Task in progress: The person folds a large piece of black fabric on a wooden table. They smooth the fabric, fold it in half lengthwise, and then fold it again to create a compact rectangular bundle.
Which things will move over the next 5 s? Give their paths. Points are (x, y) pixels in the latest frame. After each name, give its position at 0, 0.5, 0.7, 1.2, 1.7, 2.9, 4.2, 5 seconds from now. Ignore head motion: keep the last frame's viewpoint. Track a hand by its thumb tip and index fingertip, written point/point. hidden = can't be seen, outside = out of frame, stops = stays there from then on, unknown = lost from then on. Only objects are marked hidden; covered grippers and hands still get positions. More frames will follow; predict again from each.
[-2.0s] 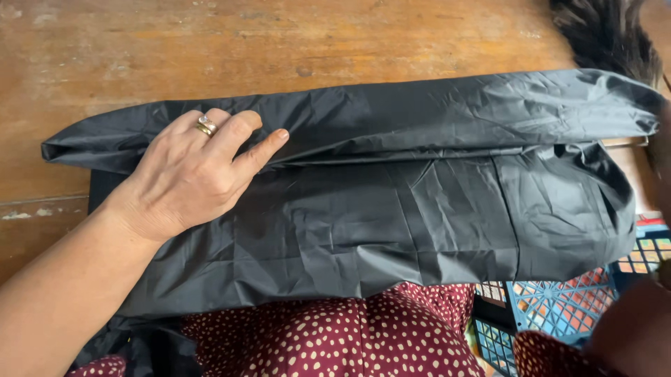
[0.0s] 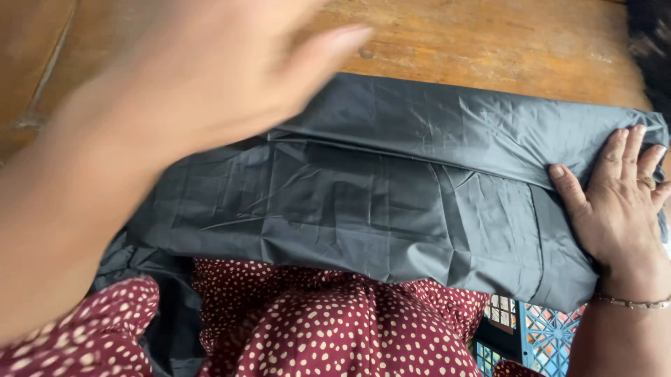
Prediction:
black folded nylon fabric: (388, 183) (368, 198) (367, 202) (378, 206) (389, 215) (403, 190) (407, 187) (408, 177)
left hand: (349, 47)/(310, 39) (428, 176)/(464, 118) (426, 182)/(461, 124) (422, 186)/(457, 130) (432, 202)/(440, 119) (258, 125)/(291, 110) (304, 177)/(326, 140) (283, 151)/(315, 89)
right hand: (553, 168)/(621, 133) (543, 179)/(606, 140) (548, 182)/(607, 141) (437, 188)/(471, 97) (471, 194)/(513, 135) (511, 184)/(537, 149) (491, 267)/(470, 232) (526, 280)/(527, 188)

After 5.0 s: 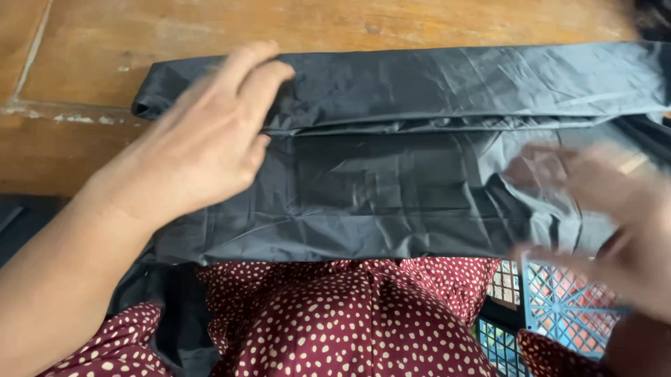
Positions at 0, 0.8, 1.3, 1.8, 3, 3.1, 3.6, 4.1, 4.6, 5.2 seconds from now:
black folded nylon fabric: (393, 157) (406, 143) (399, 122) (386, 83) (390, 134) (387, 139) (374, 138) (373, 136) (378, 137) (370, 137)
left hand: (261, 144)/(285, 74) (188, 67)/(169, 30) unknown
right hand: (527, 253)/(523, 155) (586, 64)/(607, 11) unknown

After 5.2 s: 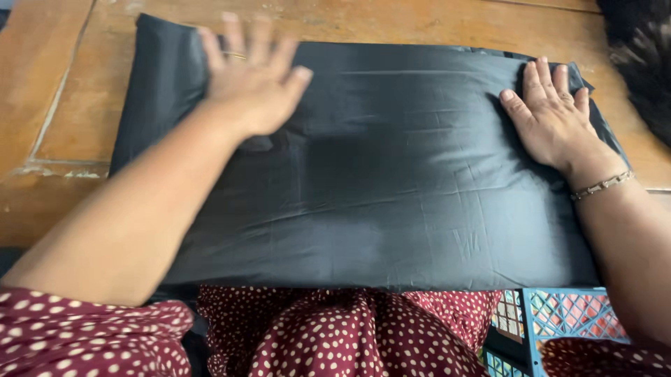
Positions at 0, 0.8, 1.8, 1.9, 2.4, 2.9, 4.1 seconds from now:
left hand: (307, 70)/(291, 35) (156, 71)/(169, 37) (132, 73)/outside (138, 71)/outside (148, 76)/(141, 25) (155, 86)/(140, 50) (325, 65)/outside
right hand: (504, 93)/(531, 65) (479, 102)/(481, 25) (529, 107)/(534, 67) (538, 117)/(550, 46) (516, 106)/(558, 80) (547, 98)/(570, 95) (597, 131)/(598, 125)

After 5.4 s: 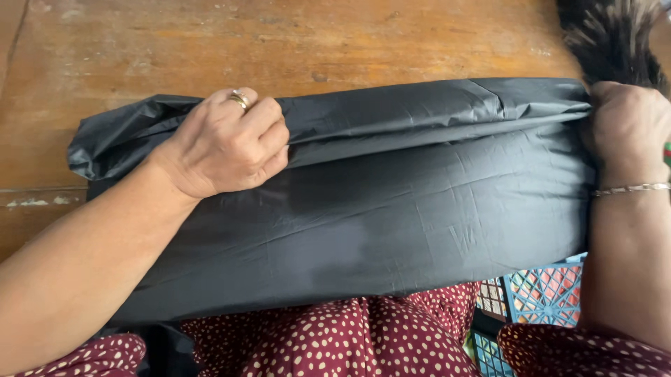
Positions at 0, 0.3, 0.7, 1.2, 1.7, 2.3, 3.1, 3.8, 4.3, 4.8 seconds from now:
black folded nylon fabric: (341, 199) (354, 196) (360, 202) (366, 200) (355, 206) (361, 205) (349, 210) (365, 202) (357, 211) (356, 203)
left hand: (274, 123)/(257, 142) (266, 128)/(259, 143) (276, 144)/(262, 150) (279, 152)/(264, 149) (309, 161)/(270, 162) (286, 161)/(232, 127) (133, 171)/(128, 156) (298, 152)/(288, 93) (291, 173)/(292, 110) (294, 173)/(298, 106)
right hand: (588, 101)/(592, 99) (574, 91)/(614, 15) (505, 145)/(496, 119) (497, 166)/(500, 168) (479, 170)/(497, 124) (392, 199)/(415, 123) (396, 199)/(420, 125) (389, 194)/(411, 118) (516, 167)/(545, 136) (543, 87)/(537, 74)

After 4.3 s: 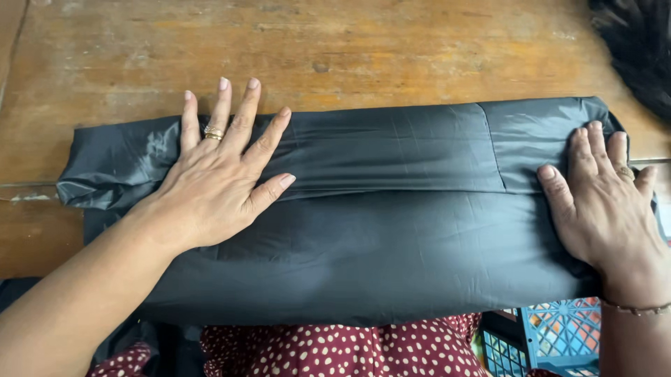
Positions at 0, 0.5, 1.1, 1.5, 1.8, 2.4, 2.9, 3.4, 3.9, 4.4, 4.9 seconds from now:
black folded nylon fabric: (362, 215) (360, 209) (342, 200) (321, 104) (322, 111) (319, 116) (318, 115) (318, 113) (322, 112) (328, 127) (325, 126)
left hand: (289, 176)/(289, 107) (293, 177)/(295, 103) (281, 168)/(262, 130) (232, 74)/(213, 35) (224, 86)/(222, 41) (203, 120)/(208, 70) (207, 121)/(212, 70) (201, 117)/(211, 74) (205, 120)/(211, 72) (210, 124)/(219, 75) (213, 129)/(222, 81)
right hand: (541, 166)/(578, 129) (580, 74)/(573, 57) (537, 62)/(576, 98) outside outside/(559, 2) outside (329, 84)/(335, 17) (489, 45)/(517, 28) outside outside/(540, 24) (418, 101)/(439, 70)

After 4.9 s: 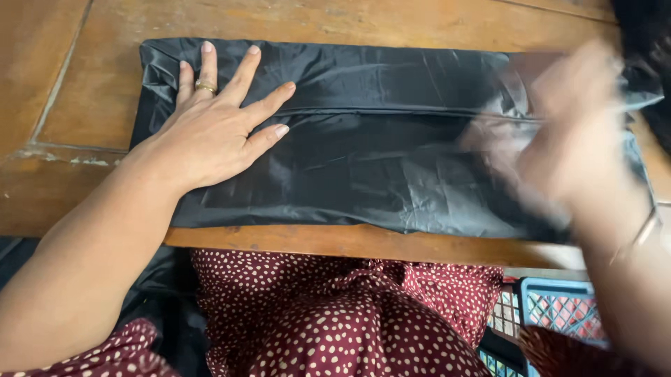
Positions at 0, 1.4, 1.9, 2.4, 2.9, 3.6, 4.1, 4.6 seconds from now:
black folded nylon fabric: (383, 138) (375, 121) (378, 122) (372, 121) (354, 110) (336, 109) (362, 112) (361, 173)
left hand: (283, 128)/(293, 86) (282, 137)/(295, 91) (262, 143)/(285, 103) (272, 157)/(281, 120) (211, 103)/(237, 121) (174, 119)/(162, 121) (179, 96)/(163, 109) (143, 115)/(143, 111)
right hand: (475, 126)/(501, 102) (458, 152)/(457, 142) (459, 156)/(445, 148) (449, 133)/(442, 122) (432, 99)/(427, 109) (415, 101)/(422, 107) (482, 113)/(473, 95) (473, 160)/(506, 142)

